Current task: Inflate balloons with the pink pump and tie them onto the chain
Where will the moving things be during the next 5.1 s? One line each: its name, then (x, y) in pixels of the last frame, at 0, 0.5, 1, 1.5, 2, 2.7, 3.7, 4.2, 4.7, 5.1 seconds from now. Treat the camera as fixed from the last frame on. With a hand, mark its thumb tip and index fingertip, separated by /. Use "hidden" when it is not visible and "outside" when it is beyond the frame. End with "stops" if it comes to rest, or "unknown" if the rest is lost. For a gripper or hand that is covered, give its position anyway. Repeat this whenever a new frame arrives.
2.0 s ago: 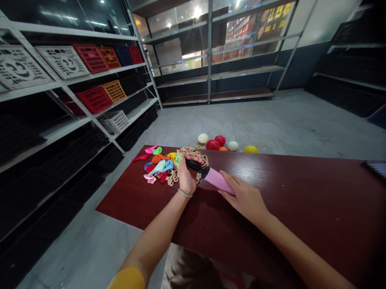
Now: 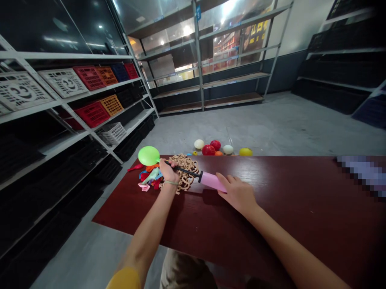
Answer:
pink balloon pump: (204, 178) (209, 178) (205, 179) (210, 178) (218, 172) (212, 174) (213, 176) (211, 175) (206, 180) (215, 172)
light green balloon: (149, 156) (148, 161) (160, 154) (142, 162) (135, 163) (141, 168) (140, 165) (141, 163) (149, 155) (133, 168)
left hand: (167, 158)/(166, 162) (167, 162)/(167, 166) (178, 163)/(181, 167) (169, 165)/(171, 169) (164, 162)/(166, 166) (167, 162)/(168, 166) (166, 164)/(167, 168) (171, 162)/(172, 166) (179, 163)/(181, 167) (167, 162)/(167, 165)
right hand: (222, 188)/(217, 175) (225, 185)/(220, 172) (218, 186)/(214, 173) (225, 183)/(223, 172) (238, 175)/(235, 165) (233, 178)/(229, 167) (233, 180)/(230, 169) (232, 180)/(229, 169) (220, 187)/(218, 177) (237, 177)/(235, 168)

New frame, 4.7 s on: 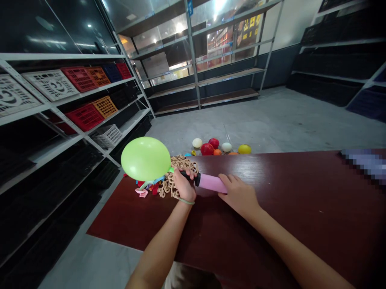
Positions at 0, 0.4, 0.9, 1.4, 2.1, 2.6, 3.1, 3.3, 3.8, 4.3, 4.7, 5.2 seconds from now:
pink balloon pump: (207, 182) (217, 174) (210, 180) (210, 181) (207, 183) (217, 174) (205, 181) (215, 176) (206, 180) (210, 180) (213, 178) (206, 185)
light green balloon: (145, 159) (128, 174) (149, 158) (146, 169) (137, 170) (126, 174) (147, 160) (126, 172) (140, 157) (129, 170) (137, 163) (141, 156)
left hand: (179, 166)/(181, 170) (166, 166)/(165, 169) (176, 167)/(177, 170) (177, 169)/(178, 173) (170, 170)/(173, 172) (161, 166)/(166, 170) (171, 167)/(176, 171) (162, 165)/(167, 169) (173, 167)/(177, 171) (163, 168)/(168, 172) (168, 166)/(172, 169) (174, 169)/(179, 173)
right hand: (223, 189)/(220, 178) (240, 178)/(238, 168) (229, 185)/(224, 173) (229, 185)/(226, 172) (225, 186)/(222, 173) (239, 177)/(236, 167) (225, 187)/(219, 174) (238, 178)/(234, 167) (224, 187)/(217, 174) (230, 184)/(226, 172) (236, 181)/(229, 170) (222, 192)/(215, 177)

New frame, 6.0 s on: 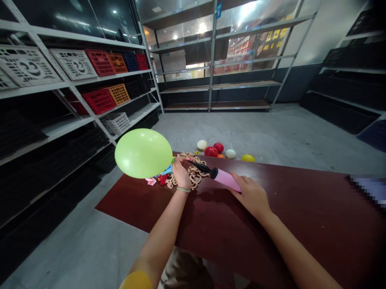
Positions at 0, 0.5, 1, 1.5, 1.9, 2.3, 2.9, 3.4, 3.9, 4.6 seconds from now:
light green balloon: (144, 153) (136, 144) (214, 175) (195, 137) (165, 137) (169, 139) (201, 145) (219, 157) (216, 155) (211, 157)
wavy beige cord piece: hidden hidden hidden hidden hidden (194, 181) (211, 153) (175, 149) (186, 147) (184, 147)
left hand: (176, 157)/(181, 161) (169, 151)/(175, 157) (185, 166)/(187, 168) (183, 164)/(183, 169) (181, 161)/(182, 169) (181, 162)/(182, 169) (190, 169)/(188, 174) (193, 171)/(192, 174) (190, 165)/(190, 176) (186, 163)/(189, 164)
right hand: (232, 186)/(231, 173) (235, 185)/(234, 171) (234, 186)/(235, 178) (231, 185)/(232, 174) (203, 186)/(193, 183) (198, 184)/(196, 184) (220, 143)/(221, 143) (182, 147)/(180, 145) (194, 153)/(189, 152) (190, 153)/(189, 153)

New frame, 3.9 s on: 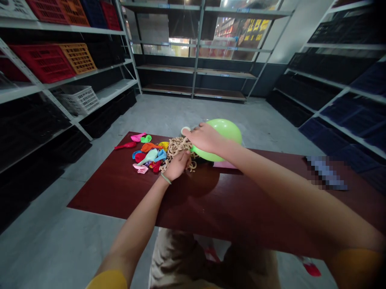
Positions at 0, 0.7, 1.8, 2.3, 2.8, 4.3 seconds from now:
light green balloon: (218, 140) (213, 142) (186, 126) (205, 123) (194, 125) (187, 132)
wavy beige cord piece: (185, 131) (183, 131) (187, 146) (187, 150) (188, 146) (186, 140)
left hand: (190, 150)/(189, 162) (185, 148)/(187, 149) (183, 145)/(184, 150) (182, 146)/(185, 152) (178, 145)/(180, 148) (183, 146)/(184, 143)
right hand: (194, 138)/(187, 137) (192, 138)/(189, 137) (198, 147)/(199, 147) (191, 144)/(194, 151) unknown

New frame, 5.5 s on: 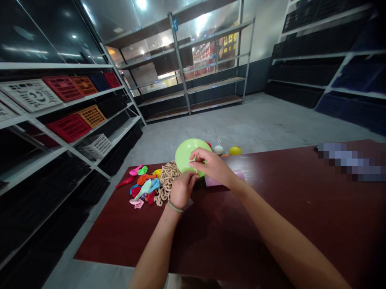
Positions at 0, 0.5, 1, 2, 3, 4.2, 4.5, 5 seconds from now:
wavy beige cord piece: (193, 165) (185, 168) (186, 168) (189, 170) (179, 171) stops
left hand: (196, 176)/(197, 178) (189, 171)/(192, 180) (190, 171)/(192, 181) (189, 169)/(189, 172) (181, 172)/(179, 171) (182, 171)/(179, 173) (179, 168)/(175, 171) (180, 168)/(176, 171)
right hand: (191, 164)/(192, 162) (195, 159)/(187, 157) (194, 168)/(191, 170) (193, 164)/(190, 167) (186, 170)/(185, 173) (192, 167)/(191, 170) (194, 166)/(192, 169) (192, 165)/(191, 167)

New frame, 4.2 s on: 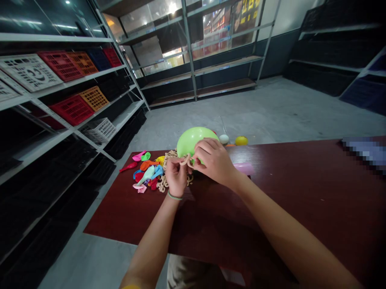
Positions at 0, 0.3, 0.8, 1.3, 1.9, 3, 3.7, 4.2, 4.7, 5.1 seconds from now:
pink balloon pump: (238, 169) (238, 169) (238, 169) (238, 169) (238, 169) (204, 179) (193, 186) (197, 177) (215, 169) (209, 174)
light green balloon: (198, 146) (198, 146) (195, 147) (189, 130) (182, 103) hidden hidden hidden hidden hidden
light blue balloon: (159, 170) (159, 170) (159, 170) (159, 170) (159, 170) (159, 170) (159, 170) (152, 164) (175, 158) (164, 160)
left hand: (187, 160)/(183, 161) (183, 157)/(179, 160) (185, 157)/(180, 160) (183, 159)/(181, 159) (189, 158)/(187, 148) (154, 177)/(156, 174) (158, 178)/(158, 178) (148, 165)/(152, 164) (173, 155)/(175, 155) (168, 158)/(168, 155)
right hand: (197, 156)/(196, 160) (200, 155)/(197, 158) (197, 154)/(196, 156) (208, 147)/(204, 146) (218, 142)/(213, 143) (210, 178)/(206, 167) (206, 184)/(201, 170) (208, 176)/(209, 161) (225, 176)/(224, 157) (224, 180)/(216, 163)

